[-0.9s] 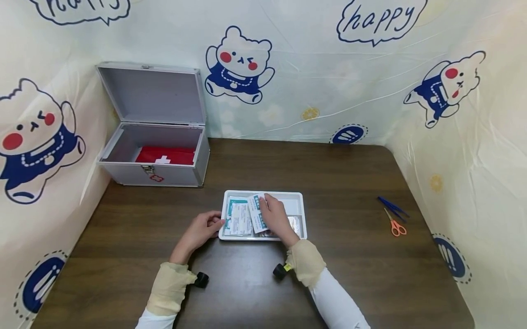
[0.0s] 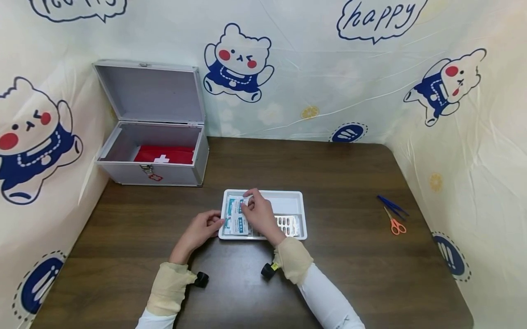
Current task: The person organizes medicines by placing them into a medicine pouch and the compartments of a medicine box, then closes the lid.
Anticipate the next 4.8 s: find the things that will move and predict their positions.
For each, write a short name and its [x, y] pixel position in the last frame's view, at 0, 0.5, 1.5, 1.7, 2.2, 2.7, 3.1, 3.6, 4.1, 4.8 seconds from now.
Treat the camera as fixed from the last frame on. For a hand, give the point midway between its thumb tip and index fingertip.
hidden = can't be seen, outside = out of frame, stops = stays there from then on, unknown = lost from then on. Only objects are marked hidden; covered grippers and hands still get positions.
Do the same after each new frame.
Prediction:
blue tweezers: [393, 206] [393, 206] [391, 202] [390, 203] [388, 201] [368, 196] [342, 195] [318, 199] [296, 199] [276, 202]
right hand: [235, 202] [263, 204] [381, 199] [383, 204] [382, 205] [363, 199] [337, 198] [312, 201] [290, 202] [268, 205]

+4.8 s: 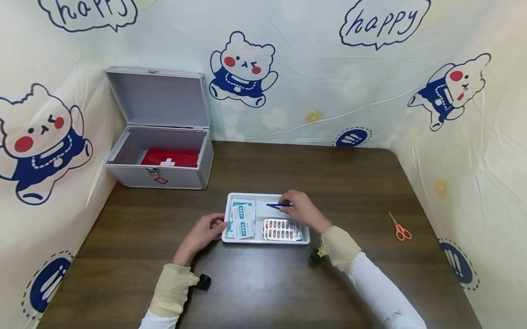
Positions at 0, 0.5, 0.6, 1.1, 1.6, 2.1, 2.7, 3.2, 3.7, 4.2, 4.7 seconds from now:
orange-handled scissors: [400, 229] [400, 229] [400, 229] [400, 229] [401, 228] [401, 228] [403, 228] [398, 228] [379, 221] [349, 211] [323, 204]
right hand: [272, 208] [269, 213] [270, 213] [307, 201] [364, 216] [395, 231] [394, 235] [390, 233] [371, 226] [342, 213] [316, 205]

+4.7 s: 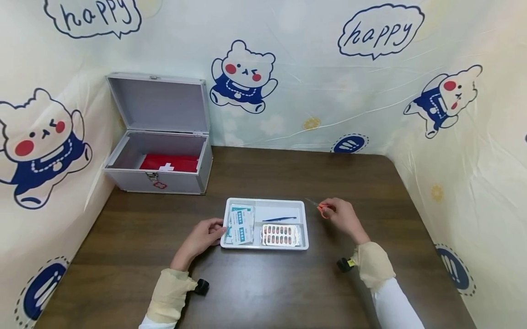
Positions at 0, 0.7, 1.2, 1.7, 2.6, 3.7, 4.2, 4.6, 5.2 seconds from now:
white and blue bandage strip packet: [242, 225] [242, 225] [242, 225] [242, 225] [242, 225] [263, 226] [309, 208] [316, 197] [278, 200]
blue tweezers: [279, 218] [279, 218] [279, 218] [279, 218] [279, 218] [294, 223] [348, 215] [360, 201] [322, 195]
orange-handled scissors: [321, 208] [291, 206] [286, 210] [287, 213] [287, 213] [307, 218] [358, 211] [367, 197] [328, 190]
white compartment tray: [265, 224] [265, 224] [265, 224] [265, 224] [264, 225] [287, 229] [336, 216] [346, 203] [306, 199]
silver medicine box with hinged lid: [160, 159] [160, 159] [160, 159] [160, 159] [164, 159] [187, 171] [228, 186] [260, 199] [278, 203]
left hand: [218, 227] [218, 227] [218, 227] [218, 228] [106, 159] [127, 179] [172, 197] [206, 213] [223, 217]
right hand: [314, 210] [285, 207] [279, 212] [293, 207] [294, 226] [315, 233] [365, 229] [378, 216] [337, 203]

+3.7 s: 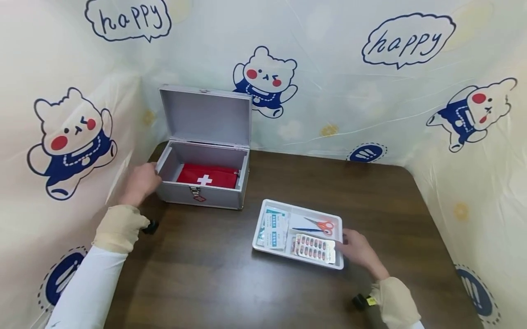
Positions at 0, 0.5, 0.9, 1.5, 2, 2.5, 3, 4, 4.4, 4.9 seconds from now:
white and blue bandage strip packet: [276, 230] [324, 215] [332, 205] [293, 206] [274, 208] [269, 211] [269, 209] stops
blue tweezers: [307, 229] [365, 225] [378, 212] [339, 203] [317, 202] [310, 200] [308, 200] [302, 203] stops
orange-handled scissors: [321, 226] [375, 222] [385, 208] [345, 198] [325, 196] [318, 193] [317, 192] [311, 197] stops
white compartment tray: [300, 235] [352, 225] [363, 213] [323, 207] [302, 207] [297, 206] stops
silver medicine box with hinged lid: [204, 171] [244, 189] [275, 203] [293, 208] stops
left hand: [148, 177] [189, 196] [221, 214] [237, 219] [237, 212] [240, 214] [240, 213] [239, 214] [240, 211] [234, 121]
right hand: [328, 241] [382, 241] [396, 229] [354, 212] [335, 208] [331, 206] [330, 206] [325, 203] [339, 183] [341, 126]

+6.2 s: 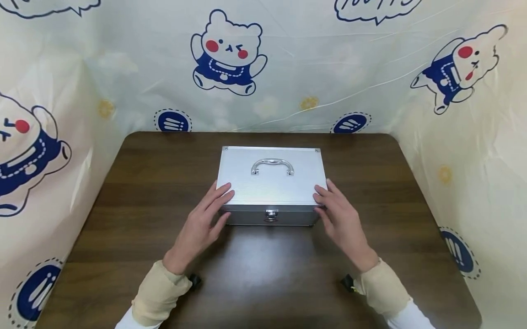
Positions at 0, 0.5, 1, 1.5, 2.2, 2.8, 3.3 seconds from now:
right hand: [308, 204] [274, 207] [267, 207] stops

